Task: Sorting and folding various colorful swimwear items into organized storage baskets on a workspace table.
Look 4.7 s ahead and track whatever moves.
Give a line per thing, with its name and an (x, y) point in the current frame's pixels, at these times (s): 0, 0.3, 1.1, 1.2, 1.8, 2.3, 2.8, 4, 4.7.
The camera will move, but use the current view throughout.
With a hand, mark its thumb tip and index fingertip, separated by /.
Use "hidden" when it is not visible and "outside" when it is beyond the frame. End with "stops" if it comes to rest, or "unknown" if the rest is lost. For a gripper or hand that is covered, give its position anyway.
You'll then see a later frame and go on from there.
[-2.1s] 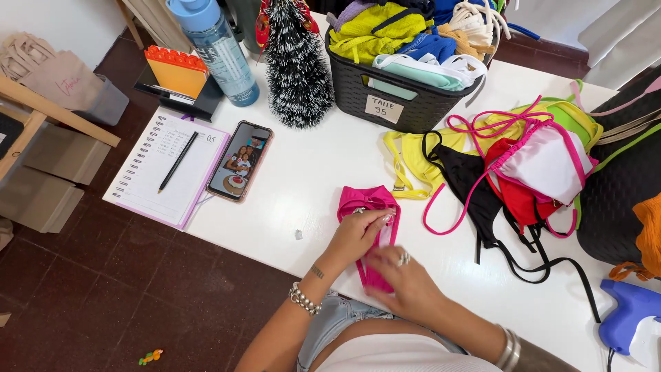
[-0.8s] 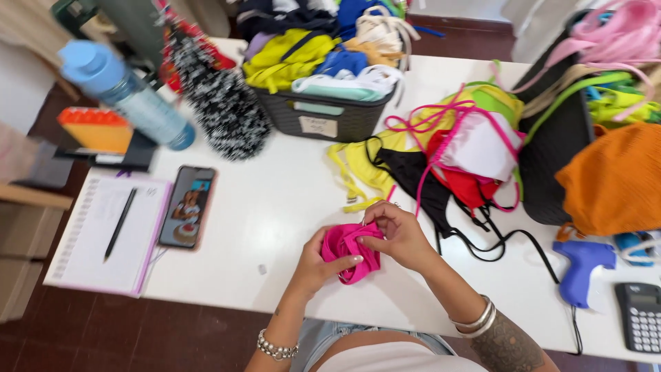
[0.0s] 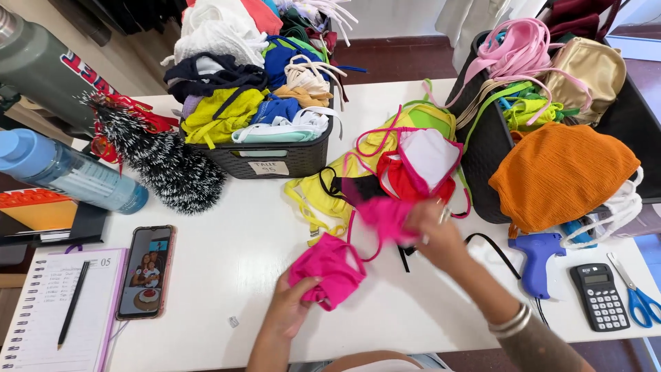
pink bikini bottom: (328, 271) (275, 271) (292, 277) (294, 279) (299, 276) (333, 260) (311, 281) hidden hidden
pink bikini top with white lining: (398, 207) (390, 249) (443, 211) (435, 182) (422, 176) (402, 144) (338, 229) (371, 283) (353, 330)
left hand: (322, 277)/(318, 259) (269, 282)/(262, 265) (284, 288)/(277, 270) (288, 290)/(281, 268) (292, 285)/(286, 264) (325, 267)/(322, 242) (304, 263)/(330, 229) (341, 275)/(347, 249) (317, 334)/(327, 303)
right hand: (411, 226)/(407, 231) (398, 267)/(394, 273) (458, 202)/(411, 202) (440, 162)/(413, 166) (420, 164)/(396, 156) (423, 169)/(424, 147) (361, 284)/(333, 285) (387, 358)/(362, 242) (371, 244)/(353, 234)

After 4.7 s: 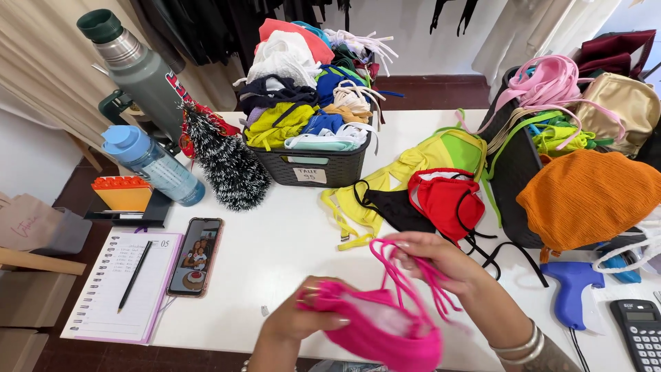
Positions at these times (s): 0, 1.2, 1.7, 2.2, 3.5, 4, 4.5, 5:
pink bikini top with white lining: (380, 325) (439, 73) (358, 49) (337, 96) (363, 119) (366, 127) (364, 118) (355, 95)
left hand: (347, 322)/(357, 297) (359, 119)/(341, 97) (352, 129)/(350, 111) (349, 147)/(348, 131) (348, 152)/(342, 118) (353, 144)/(342, 110) (351, 144)/(345, 109) (354, 131)/(346, 106)
right hand: (402, 249)/(385, 240) (441, 80)/(469, 61) (358, 76)/(359, 57) (359, 113)/(351, 113) (343, 110)/(344, 100) (357, 105)/(359, 108) (347, 93)/(342, 88) (366, 126)/(368, 110)

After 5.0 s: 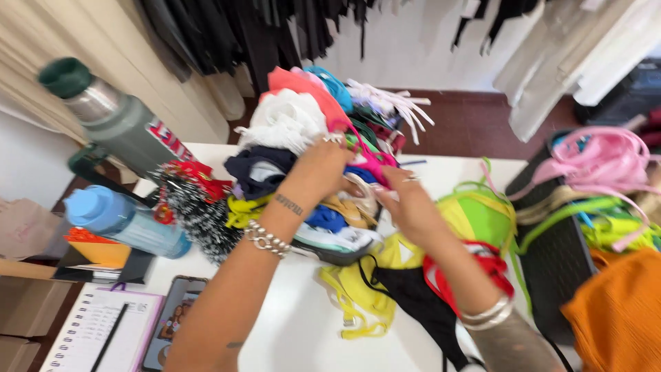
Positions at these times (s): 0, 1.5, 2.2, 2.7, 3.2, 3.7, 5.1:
red bikini top: (477, 274) (466, 296) outside outside outside stops
black string bikini bottom: (418, 300) (418, 300) (418, 300) (418, 300) (426, 278) (502, 303) (435, 329)
left hand: (362, 195)/(355, 163) (426, 259)/(431, 248) (430, 365)/(442, 356) outside/(343, 339) (376, 340)/(375, 305) outside/(428, 371) (421, 356)/(418, 326)
right hand: (377, 192)/(380, 170) (498, 289)/(504, 272) (449, 371)/(470, 353) outside/(417, 360) (470, 285)/(475, 274) (640, 367)/outside (452, 354)/(452, 335)

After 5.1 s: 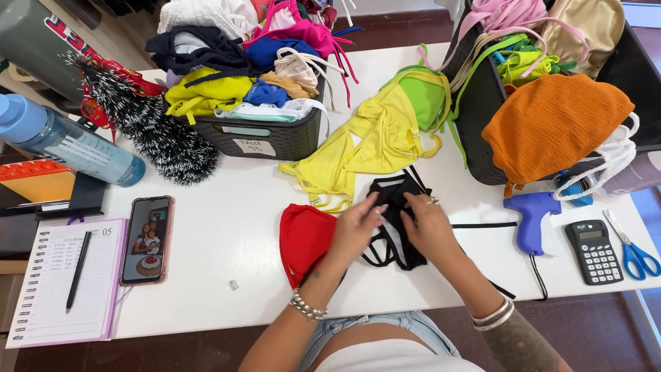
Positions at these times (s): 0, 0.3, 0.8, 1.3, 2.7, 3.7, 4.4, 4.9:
red bikini top: (306, 243) (306, 243) (306, 243) (306, 243) (306, 243) (301, 239) (325, 219) (335, 234)
black string bikini bottom: (398, 217) (402, 210) (393, 200) (393, 199) (290, 257) (248, 253) (222, 223) (277, 190)
left hand: (378, 211)/(373, 193) (402, 218)/(397, 198) (383, 214)/(387, 199) (389, 202)/(374, 179) (298, 236)/(290, 206) (233, 216)/(289, 202) (271, 204)/(286, 191) (314, 175)/(300, 218)
right hand: (406, 212)/(405, 197) (407, 277)/(406, 246) (414, 206)/(408, 196) (402, 202)/(408, 194) (319, 212)/(311, 206) (301, 207)/(302, 192) (324, 274)/(319, 269) (335, 238)/(313, 209)

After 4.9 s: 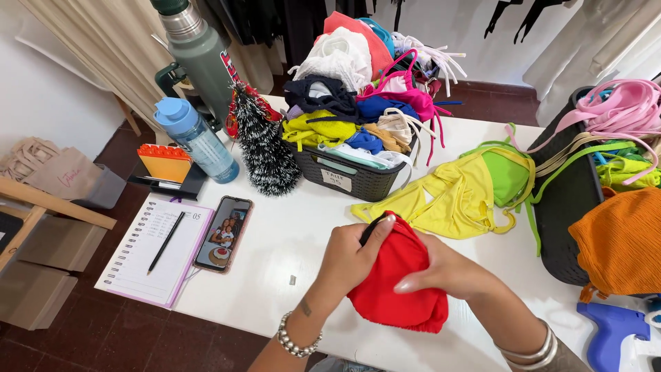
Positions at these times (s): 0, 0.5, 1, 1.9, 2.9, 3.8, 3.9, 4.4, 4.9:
red bikini top: (401, 281) (411, 256) (413, 232) (383, 198) (392, 182) (359, 162) (351, 154) (352, 151) (366, 155)
black string bikini bottom: (369, 229) (404, 218) (402, 205) (368, 182) (377, 166) (349, 147) (358, 141) (365, 145) (372, 148)
left hand: (390, 222)/(365, 256) (378, 190)/(389, 177) (346, 165)/(372, 141) (350, 161)/(375, 146) (374, 152)/(376, 132) (371, 132)/(380, 123) (373, 132)/(378, 124) (374, 137)/(372, 134) (388, 198)/(397, 190)
right hand: (396, 284)/(376, 251) (411, 250)/(409, 223) (413, 232)/(410, 207) (388, 205)/(380, 183) (390, 188)/(387, 164) (381, 173)/(375, 160) (356, 166)/(369, 164) (362, 157)/(366, 146) (457, 216)/(471, 197)

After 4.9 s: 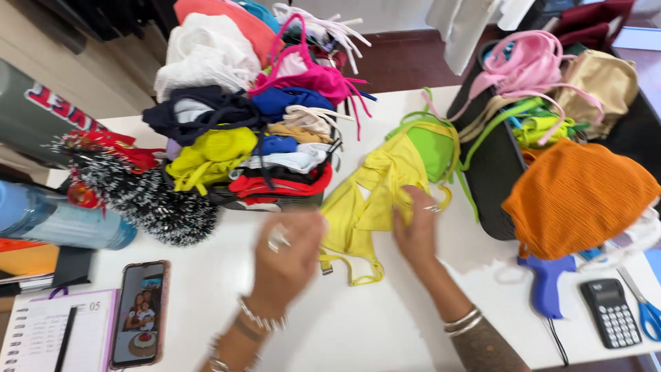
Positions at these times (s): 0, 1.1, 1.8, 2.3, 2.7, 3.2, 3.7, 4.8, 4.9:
yellow bikini bottom: (384, 191) (407, 300) (400, 310) (390, 289) (393, 294) (386, 288) stops
yellow bikini top: (346, 222) (346, 222) (346, 222) (346, 222) (346, 222) (346, 222) (365, 198) (443, 305) (441, 309)
left hand: (319, 234)/(326, 221) (326, 252)/(325, 245) (302, 294)/(307, 279) (408, 309)/(415, 289) (400, 316)/(414, 299) (382, 299)/(358, 272) (347, 212)/(345, 193) (390, 234)/(403, 242) (444, 283)/(421, 233)
right hand: (398, 209)/(406, 188) (506, 266)/(497, 280) (477, 277)/(475, 262) (394, 326)/(391, 301) (421, 352)/(415, 353) (399, 270)/(397, 263) (371, 188)/(354, 170) (409, 189)/(427, 165) (416, 186)/(437, 159)

